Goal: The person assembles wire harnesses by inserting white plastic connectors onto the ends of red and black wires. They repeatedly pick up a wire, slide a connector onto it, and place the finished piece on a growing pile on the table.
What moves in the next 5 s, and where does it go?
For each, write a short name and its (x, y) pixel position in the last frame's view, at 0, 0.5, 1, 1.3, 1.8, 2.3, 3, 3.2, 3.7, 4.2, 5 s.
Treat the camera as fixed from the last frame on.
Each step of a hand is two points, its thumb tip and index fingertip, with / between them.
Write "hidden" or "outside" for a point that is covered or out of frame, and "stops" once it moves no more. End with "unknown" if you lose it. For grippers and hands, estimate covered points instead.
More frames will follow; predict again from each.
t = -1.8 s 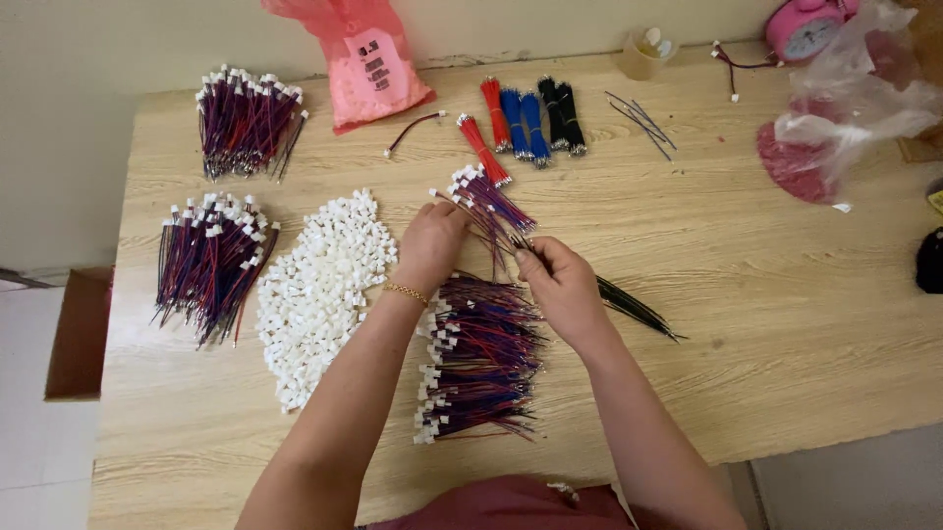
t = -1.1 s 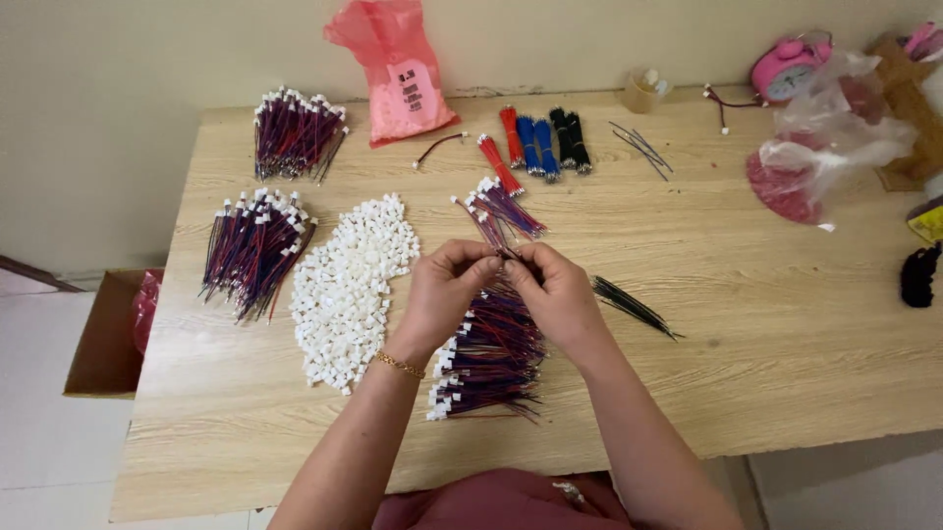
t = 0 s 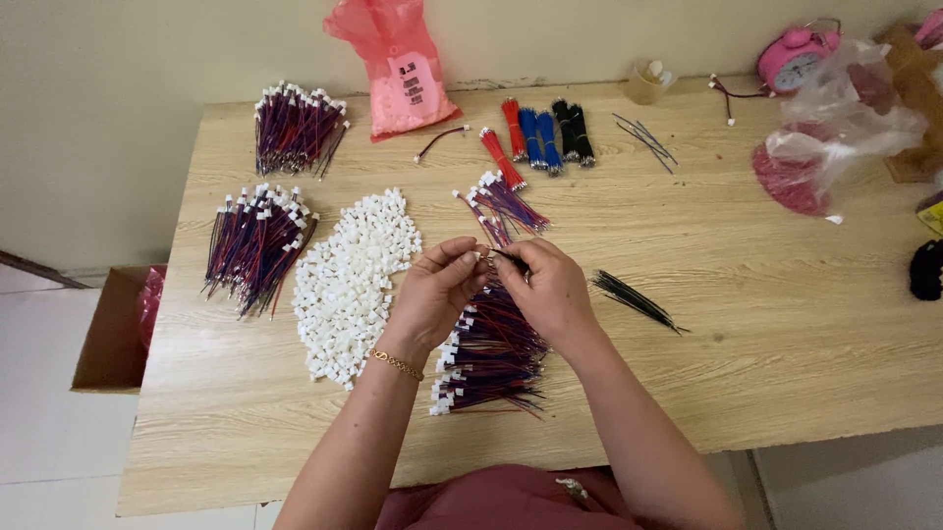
small bunch of black wires: (514, 262) (515, 260) (528, 248) (560, 226) (544, 238) (524, 255) (520, 267) (519, 270) (523, 267) (514, 268) (543, 236)
wire harness with white connector: hidden hidden hidden hidden (493, 232) (495, 251) (486, 262) (486, 263) (496, 263) (494, 266) hidden
left hand: (471, 257)/(473, 243) (476, 257)/(479, 245) (481, 267)/(483, 256) (467, 237)/(471, 225) (478, 230)/(482, 223) (489, 252)/(491, 241) (478, 262)/(484, 250) (475, 264)/(482, 254) (481, 265)/(489, 255) (488, 271)/(495, 262) (499, 240)/(498, 227)
right hand: (497, 257)/(500, 253) (498, 258)/(505, 258) (524, 264)/(518, 262) (554, 227)/(546, 239) (530, 242)/(528, 241) (510, 255)/(508, 254) (502, 269)/(505, 261) (499, 269)/(504, 265) (507, 270)/(514, 269) (497, 272)/(507, 273) (536, 239)/(535, 244)

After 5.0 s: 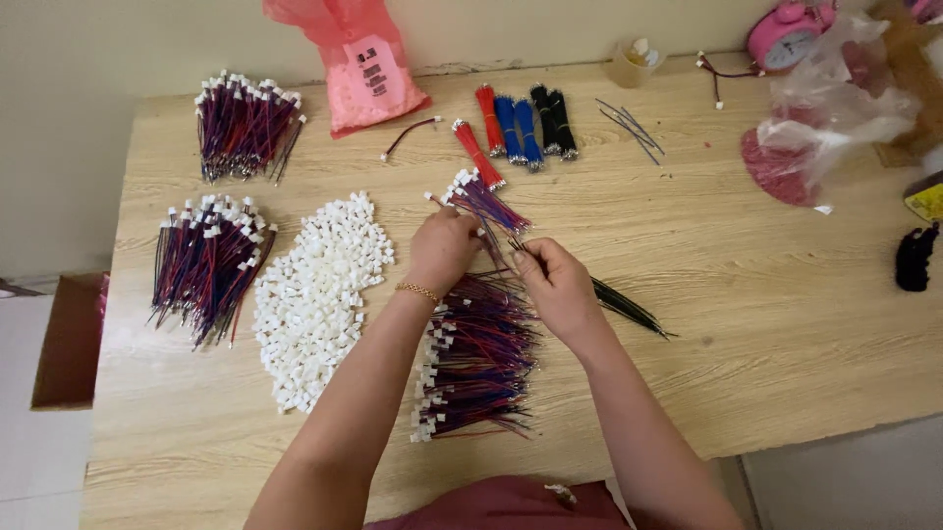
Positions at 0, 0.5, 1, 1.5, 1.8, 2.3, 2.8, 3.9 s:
small bunch of black wires: (525, 250) (525, 257) (521, 275) (516, 302) (516, 300) (515, 303) (503, 300) (499, 276)
wire harness with white connector: (489, 246) (495, 247) (487, 265) (480, 295) (470, 293) (472, 298) (476, 296) hidden
left hand: (478, 245)/(476, 230) (481, 247)/(481, 240) (472, 266)/(477, 249) (472, 294)/(478, 287) (463, 294)/(469, 279) (463, 297)/(470, 282) (467, 296)/(473, 283) (456, 253)/(447, 237)
right hand: (518, 255)/(517, 258) (519, 263)/(514, 258) (508, 276)/(507, 276) (489, 309)/(490, 298) (489, 306)/(492, 296) (488, 311)/(490, 309) (482, 307)/(487, 303) (481, 284)/(496, 274)

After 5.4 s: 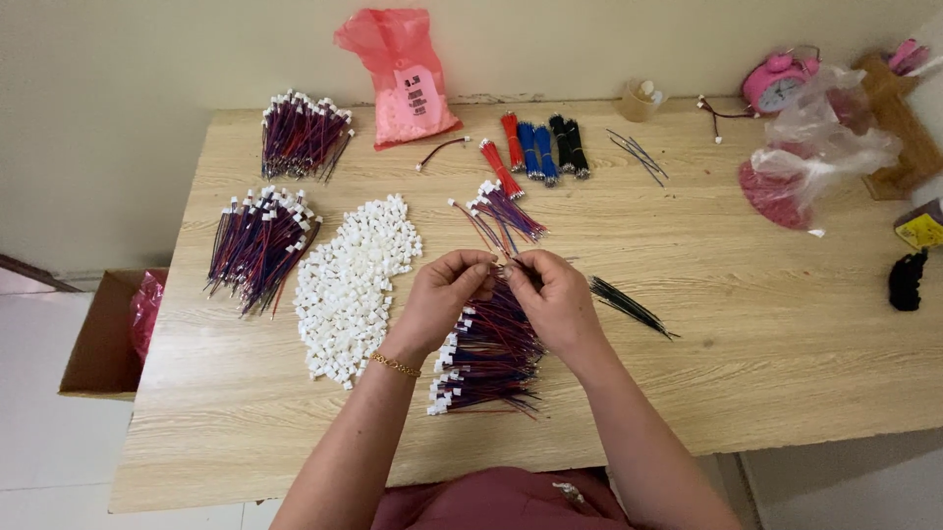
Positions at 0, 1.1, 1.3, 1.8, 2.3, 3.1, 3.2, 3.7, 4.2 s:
small bunch of black wires: (528, 272) (520, 271) (520, 270) (517, 263) (508, 267) (519, 241) (520, 241) (513, 261) (519, 266)
wire harness with white connector: (473, 222) (473, 222) (473, 222) (473, 222) (473, 222) (459, 213) (460, 206) (491, 251) (490, 264)
left hand: (485, 267)/(493, 261) (484, 270)/(489, 255) (484, 270)/(489, 255) (487, 268)/(492, 252) (483, 261)/(489, 248) (447, 214)/(448, 209) (451, 212)/(454, 207) (484, 246)/(488, 237) (476, 264)/(486, 252)
right hand: (510, 270)/(511, 266) (506, 273)/(510, 268) (506, 271)/(510, 267) (505, 268)/(513, 264) (502, 270)/(501, 266) (512, 238)/(510, 238) (512, 242)/(511, 240) (504, 267)/(504, 259) (510, 268)/(510, 266)

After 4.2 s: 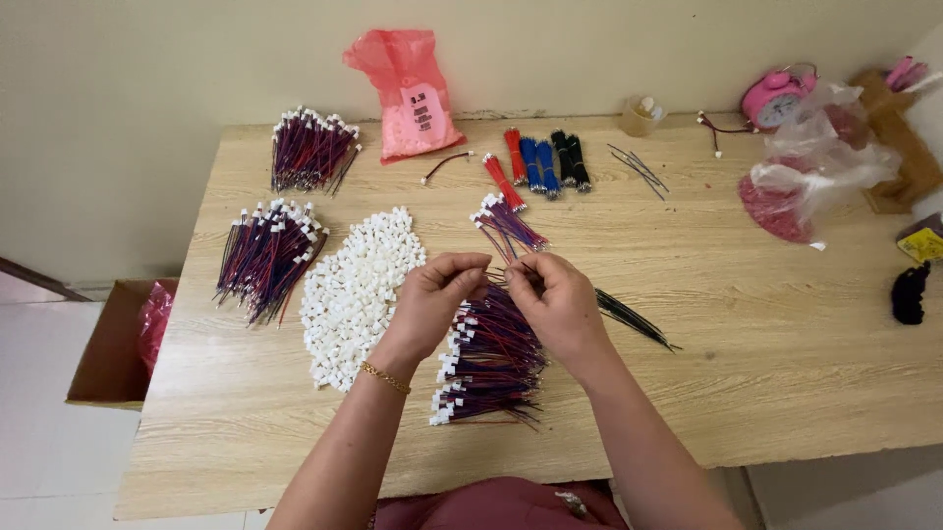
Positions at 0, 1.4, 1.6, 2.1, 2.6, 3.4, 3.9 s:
wire harness with white connector: hidden hidden hidden (498, 240) (498, 233) (486, 227) (484, 280)
left hand: (477, 272)/(487, 260) (488, 283)/(492, 269) (486, 275)/(490, 258) (474, 224)/(481, 216) (480, 226)/(477, 227) (460, 223)/(469, 212) (469, 282)/(473, 263)
right hand: (509, 276)/(509, 275) (501, 277)/(503, 278) (498, 276)/(502, 274) (522, 266)/(517, 266) (511, 252)/(512, 255) (514, 239)/(513, 239) (504, 285)/(504, 283)

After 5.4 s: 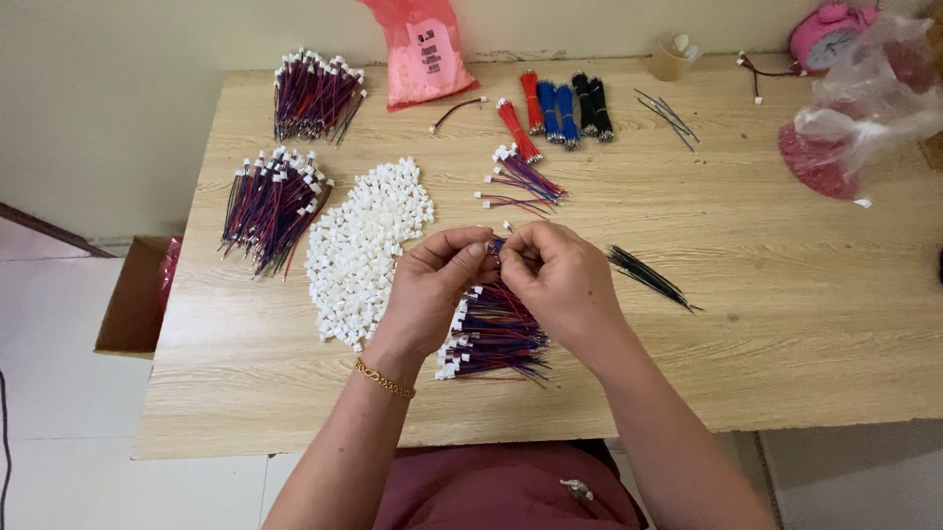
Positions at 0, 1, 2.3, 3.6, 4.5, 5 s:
thick bunch of black wires: (648, 277) (648, 277) (631, 267) (637, 252) (653, 236) (649, 227)
wire harness with white connector: (494, 247) (487, 247) (472, 263) (481, 284) stops
left hand: (479, 248)/(488, 236) (483, 252)/(489, 243) (465, 265)/(472, 257) (474, 291)/(480, 281) stops
right hand: (506, 252)/(510, 254) (513, 238)/(513, 247) (626, 277)/(646, 268) (635, 261)/(641, 273) (658, 221)/(655, 215) (646, 217)/(642, 206)

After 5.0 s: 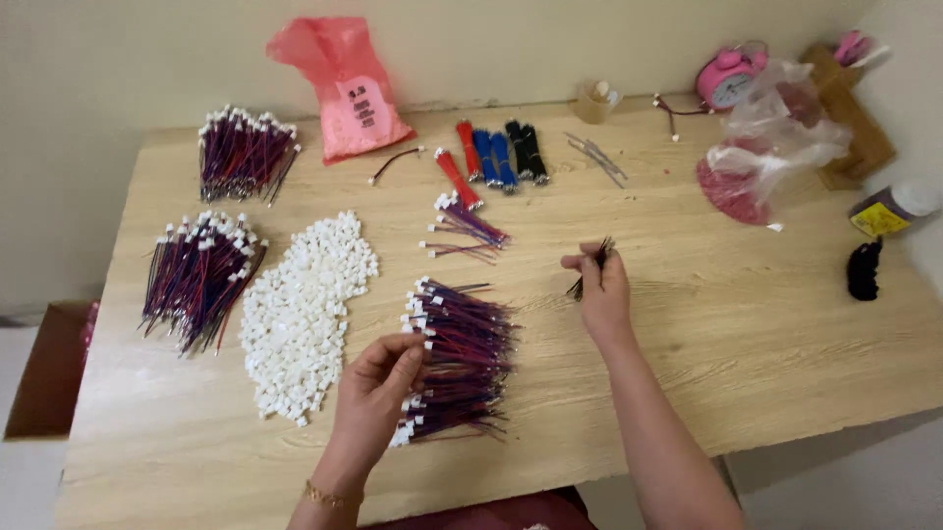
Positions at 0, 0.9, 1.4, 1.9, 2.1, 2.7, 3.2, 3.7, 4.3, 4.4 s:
thick bunch of black wires: (592, 266) (465, 315) (460, 318) (464, 310) (465, 302) (454, 290) (550, 212) (504, 239) (488, 288) (490, 287)
wire harness with white connector: (426, 344) (430, 308) (421, 311) (431, 312) (433, 308) (439, 300) hidden hidden hidden hidden
wire harness with white connector: (461, 250) (461, 250) (461, 250) (461, 250) (461, 250) (461, 250) (461, 250) (458, 233) (456, 290) (456, 293)
left hand: (416, 353)/(425, 343) (425, 313)/(428, 301) (417, 316)/(420, 296) (426, 315)/(431, 301) (428, 311)/(433, 296) (433, 304)/(437, 293) (428, 261)/(429, 250) (434, 242)/(433, 231) (452, 285)/(454, 280) (452, 289)/(454, 284)
right hand: (587, 260)/(582, 250) (456, 314)/(452, 311) (446, 317)/(448, 307) (446, 312)/(454, 305) (449, 307)/(456, 305) (444, 298)/(449, 295) (547, 217)/(535, 223) (488, 248)/(492, 253) (468, 292)/(470, 288) (468, 293)/(472, 291)

